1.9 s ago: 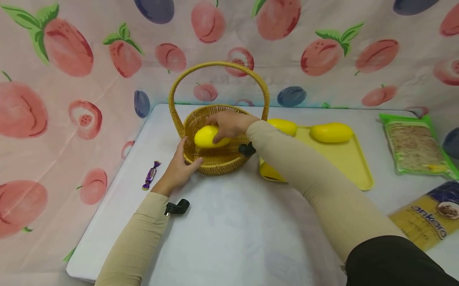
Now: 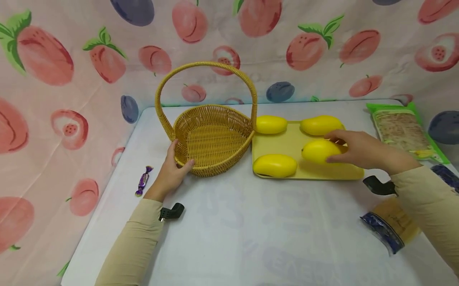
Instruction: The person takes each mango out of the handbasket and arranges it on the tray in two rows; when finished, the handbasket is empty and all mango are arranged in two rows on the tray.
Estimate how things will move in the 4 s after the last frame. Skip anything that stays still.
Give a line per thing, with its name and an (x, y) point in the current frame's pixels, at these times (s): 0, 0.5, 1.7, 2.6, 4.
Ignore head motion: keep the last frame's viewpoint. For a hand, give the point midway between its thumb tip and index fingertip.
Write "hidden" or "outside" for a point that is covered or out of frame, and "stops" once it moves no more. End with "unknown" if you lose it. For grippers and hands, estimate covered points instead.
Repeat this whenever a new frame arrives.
yellow mango: (322, 152) (334, 161) (335, 157) (334, 163) (334, 163)
right hand: (324, 150) (335, 157) (336, 155) (336, 162) (335, 162)

